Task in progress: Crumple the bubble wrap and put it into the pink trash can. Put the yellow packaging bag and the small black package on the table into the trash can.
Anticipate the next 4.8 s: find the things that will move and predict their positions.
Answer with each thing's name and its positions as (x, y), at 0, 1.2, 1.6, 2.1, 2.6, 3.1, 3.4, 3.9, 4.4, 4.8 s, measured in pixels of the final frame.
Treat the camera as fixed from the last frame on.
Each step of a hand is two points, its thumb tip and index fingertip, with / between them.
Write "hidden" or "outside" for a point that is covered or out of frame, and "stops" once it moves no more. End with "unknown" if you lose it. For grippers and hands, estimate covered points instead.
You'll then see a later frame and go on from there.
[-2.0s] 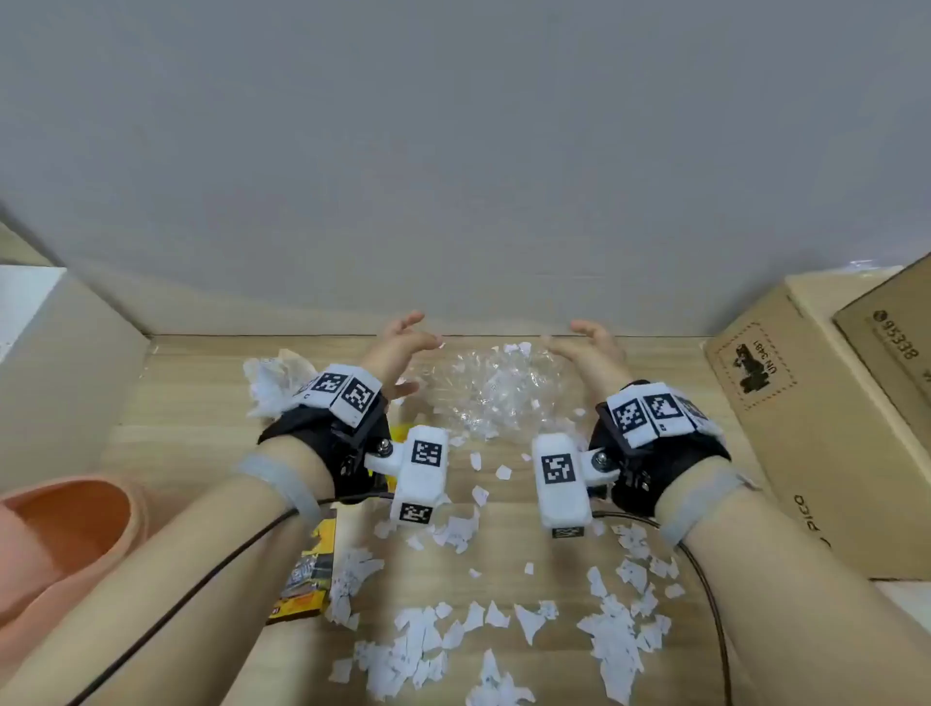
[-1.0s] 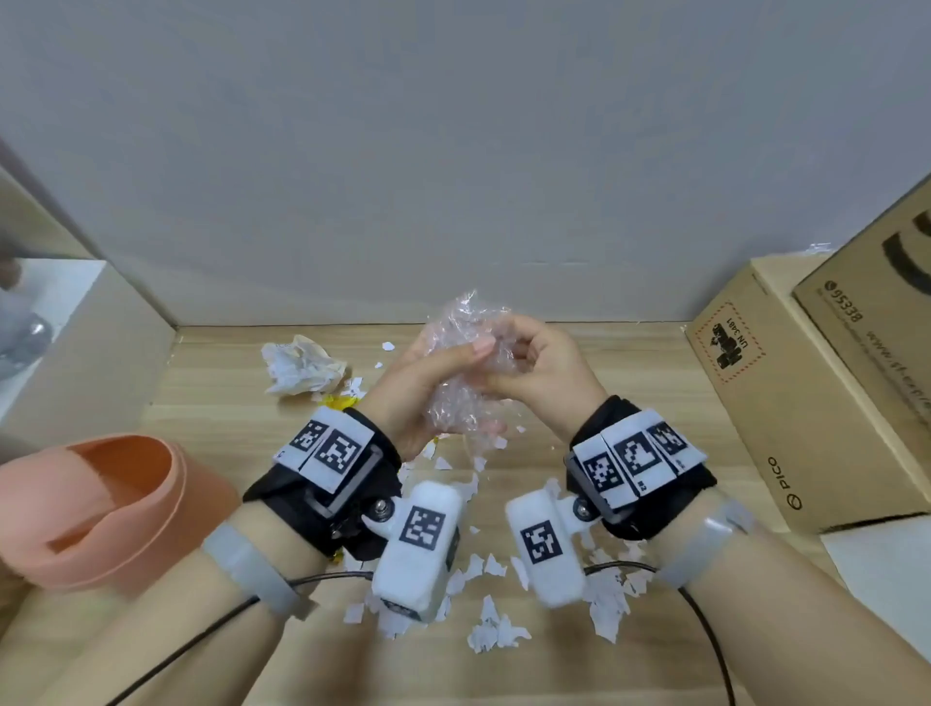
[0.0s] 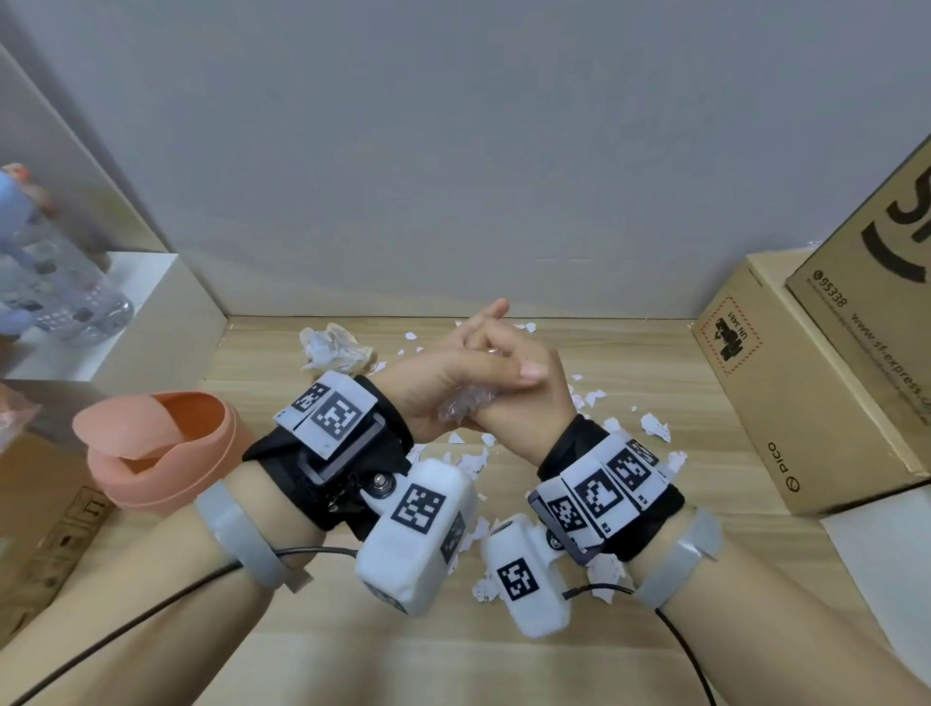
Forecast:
clear bubble wrap: (468, 399) (353, 349) (243, 364) (202, 378) (212, 396) (213, 407) (211, 415) (209, 428) (207, 441) (207, 441)
pink swing-lid trash can: (163, 450) (163, 450) (163, 450) (197, 452) (194, 452) (190, 452) (198, 452) (192, 447) (203, 449) (203, 449)
left hand: (526, 371)/(526, 304) (359, 301)/(332, 292) (252, 318)/(244, 322) (185, 434)/(162, 374) (162, 479)/(150, 369) (155, 437)/(140, 374) (163, 441)/(150, 373) stops
right hand: (464, 381)/(472, 376) (329, 381)/(321, 301) (248, 386)/(211, 359) (209, 385)/(192, 355) (202, 410)/(214, 373) (199, 441)/(219, 412) (165, 513)/(216, 472) (184, 524)/(182, 475) (312, 486)/(337, 428) (327, 481)/(334, 446)

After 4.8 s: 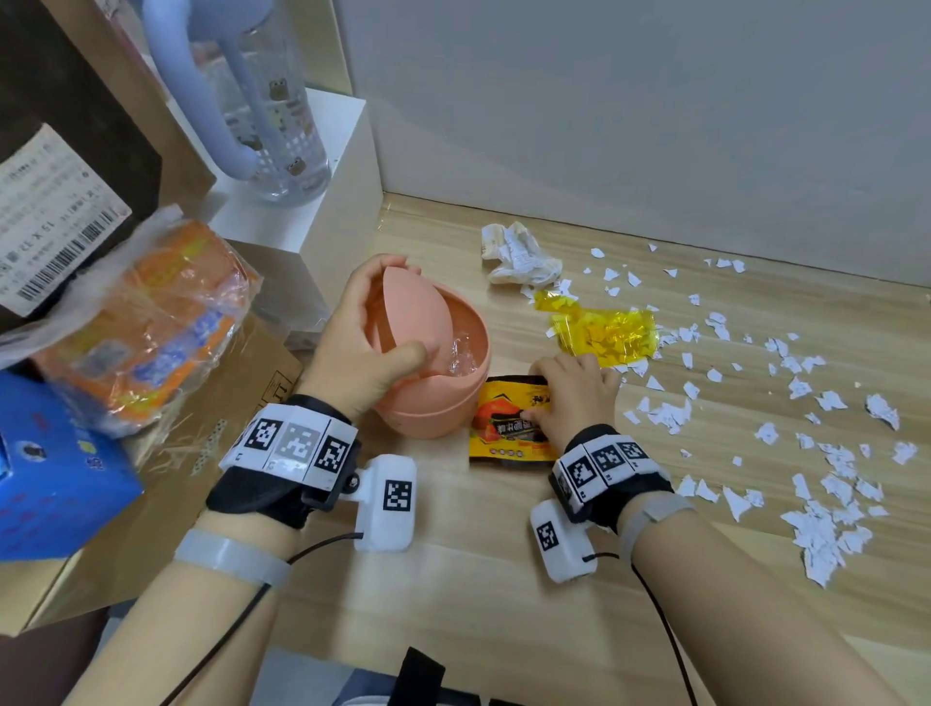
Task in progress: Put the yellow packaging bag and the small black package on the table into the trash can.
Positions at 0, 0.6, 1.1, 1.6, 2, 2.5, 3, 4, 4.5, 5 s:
pink swing-lid trash can: (429, 357) (430, 358) (431, 356) (466, 359) (479, 366) (490, 352) (484, 340) (491, 316) stops
small black and orange package: (511, 419) (518, 422) (518, 417) (521, 317) (519, 350) hidden hidden (533, 304) hidden hidden
yellow packaging bag: (602, 332) (602, 332) (602, 332) (602, 332) (602, 332) (602, 332) (602, 332) (590, 337) (553, 277) (522, 275)
left hand: (432, 345)/(409, 259) (432, 346)/(406, 263) (432, 346)/(408, 264) (471, 350)/(444, 265) (492, 357)/(467, 270) (502, 349)/(466, 267) (498, 332)/(463, 256) (496, 310)/(459, 235) stops
right hand: (523, 407)/(530, 370) (529, 446)/(508, 409) (538, 406)/(525, 379) (527, 308)/(525, 275) (512, 364)/(509, 375) (517, 310)/(505, 322) (489, 342)/(469, 322) (641, 329)/(618, 309) (579, 230)/(565, 236) (525, 292)/(521, 332)

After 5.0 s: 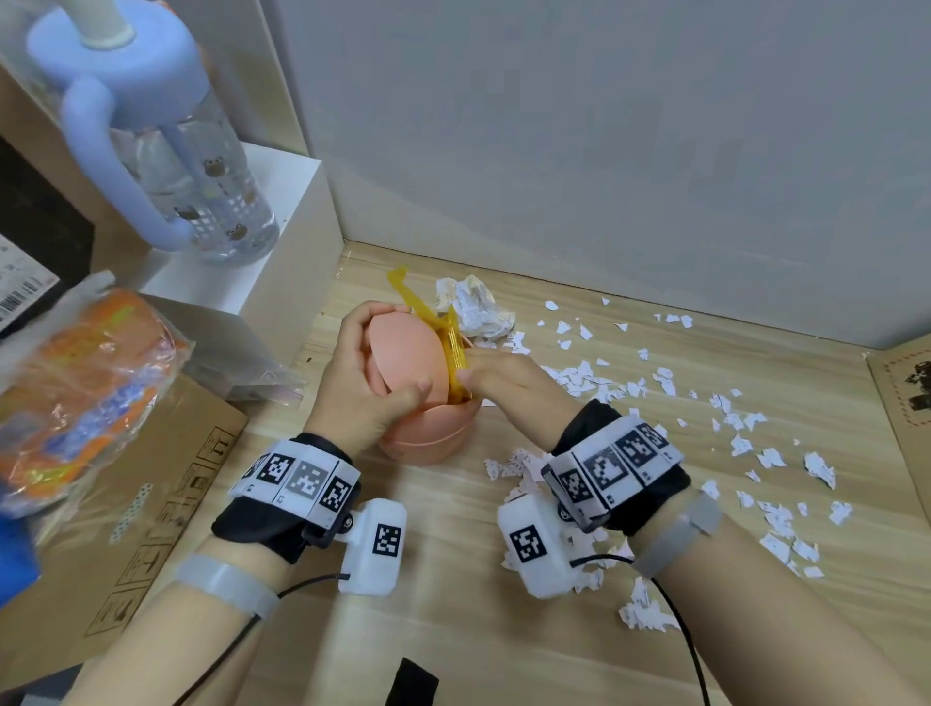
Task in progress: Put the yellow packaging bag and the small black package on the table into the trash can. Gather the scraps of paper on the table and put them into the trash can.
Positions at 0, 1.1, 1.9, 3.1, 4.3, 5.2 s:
pink swing-lid trash can: (422, 387) (421, 387) (401, 354) (420, 439) (424, 433) (441, 415)
crumpled white paper wad: (477, 307) (477, 307) (463, 304) (468, 411) hidden (466, 380)
white paper scraps: (611, 451) (611, 451) (611, 451) (611, 451) (611, 451) (588, 454)
left hand: (426, 384)/(396, 310) (428, 386)/(402, 307) (410, 351)/(372, 275) (451, 471)/(410, 351) (453, 457)/(420, 345) (486, 428)/(401, 314)
right hand: (451, 368)/(455, 399) (458, 453)/(451, 431) (469, 379)/(462, 353) (471, 406)/(461, 409) (447, 478)/(449, 453) (601, 510)/(628, 463)

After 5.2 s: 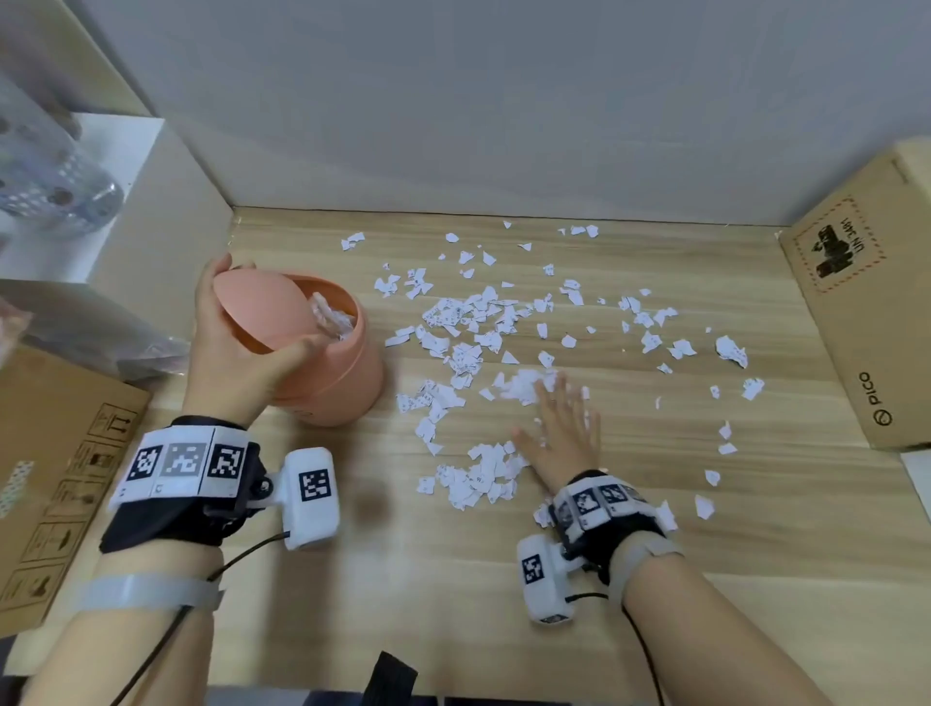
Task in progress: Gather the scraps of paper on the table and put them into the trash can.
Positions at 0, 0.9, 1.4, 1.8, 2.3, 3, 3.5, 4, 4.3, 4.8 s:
pink swing-lid trash can: (308, 349) (317, 346) (290, 336) stops
white paper scraps: (487, 371) (471, 376) (488, 390) (505, 331) (509, 335) (515, 343) (514, 326) (512, 372) (511, 398) (506, 401)
left hand: (318, 343)/(231, 248) (326, 339)/(215, 241) (472, 544)/(436, 393) (516, 390)/(490, 328) (435, 290)/(389, 262) (402, 247)/(351, 232) (470, 235)/(473, 220) (502, 337)/(511, 320) (477, 394)/(452, 339) (523, 452)/(498, 388)
right hand: (510, 424)/(536, 376) (481, 426)/(504, 374) (579, 572)/(580, 434) (507, 399)/(543, 338) (666, 324)/(708, 305) (550, 254)/(574, 216) (504, 248)/(495, 229) (517, 364)/(500, 323) (550, 372)/(555, 321) (503, 474)/(502, 362)

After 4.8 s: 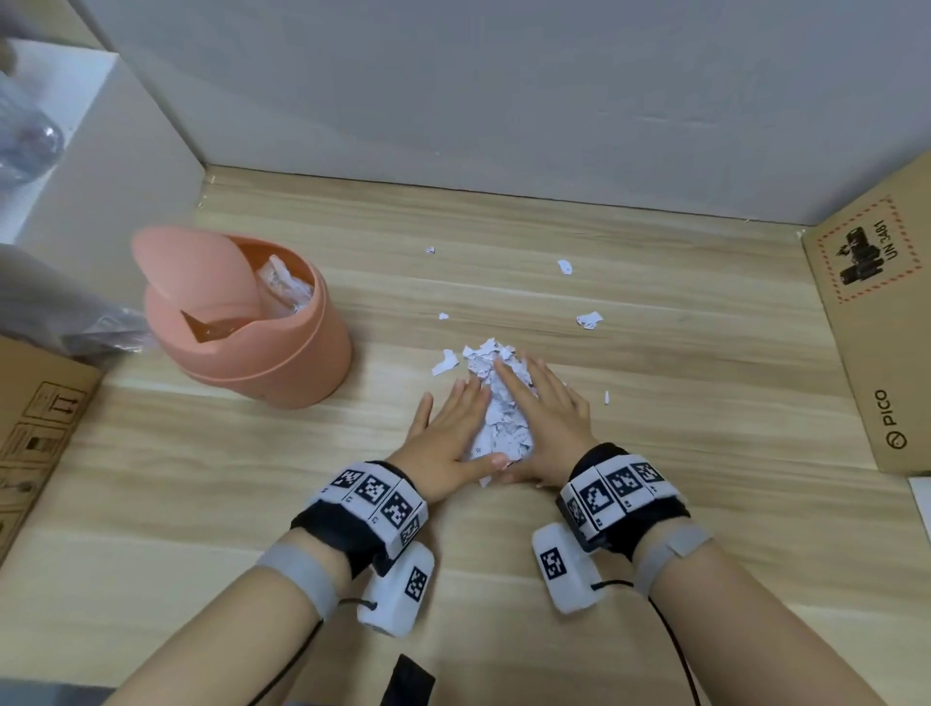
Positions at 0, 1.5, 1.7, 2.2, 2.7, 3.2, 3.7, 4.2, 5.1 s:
pink swing-lid trash can: (249, 319) (332, 336) (333, 344) (331, 344) (336, 343) (325, 340) (344, 341) stops
white paper scraps: (498, 403) (315, 298) (330, 305) (314, 322) (409, 474) (409, 474) (409, 474) (468, 426) (330, 298)
left hand: (513, 459)/(489, 385) (325, 391)/(307, 242) (326, 399)/(318, 254) (323, 396)/(319, 254) (324, 397)/(319, 252) (337, 388)/(323, 256) (332, 397)/(322, 255) (335, 401)/(311, 263) (348, 393)/(321, 258)
right hand: (490, 478)/(496, 358) (350, 308)/(353, 304) (361, 314)/(359, 343) (353, 365)/(314, 307) (371, 273)/(371, 255) (373, 216)/(311, 278) (469, 266)/(445, 290) (432, 454)/(479, 360) (372, 295)/(363, 285)

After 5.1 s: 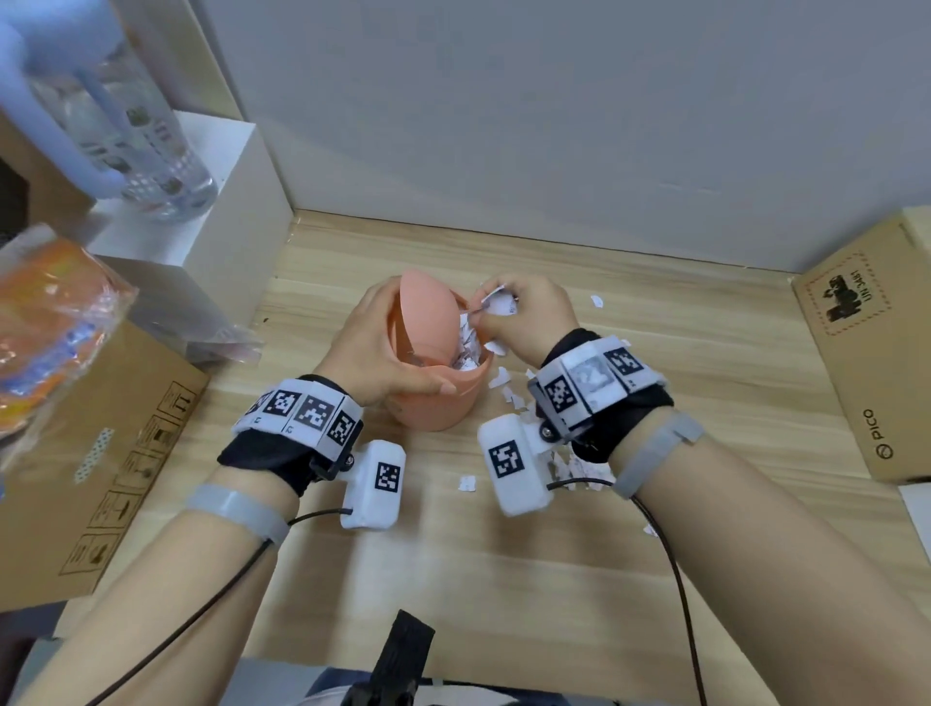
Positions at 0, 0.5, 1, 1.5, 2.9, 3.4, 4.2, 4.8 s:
white paper scraps: (498, 306) (469, 338) (547, 444) (547, 444) (505, 408) (511, 399) (469, 333) (473, 338)
right hand: (472, 314)/(466, 306) (487, 320)/(459, 291) (448, 347)/(436, 352) (595, 361)/(590, 340) (463, 460)/(483, 395) (504, 404)/(506, 408) (447, 273)/(458, 292) (509, 240)/(474, 285)

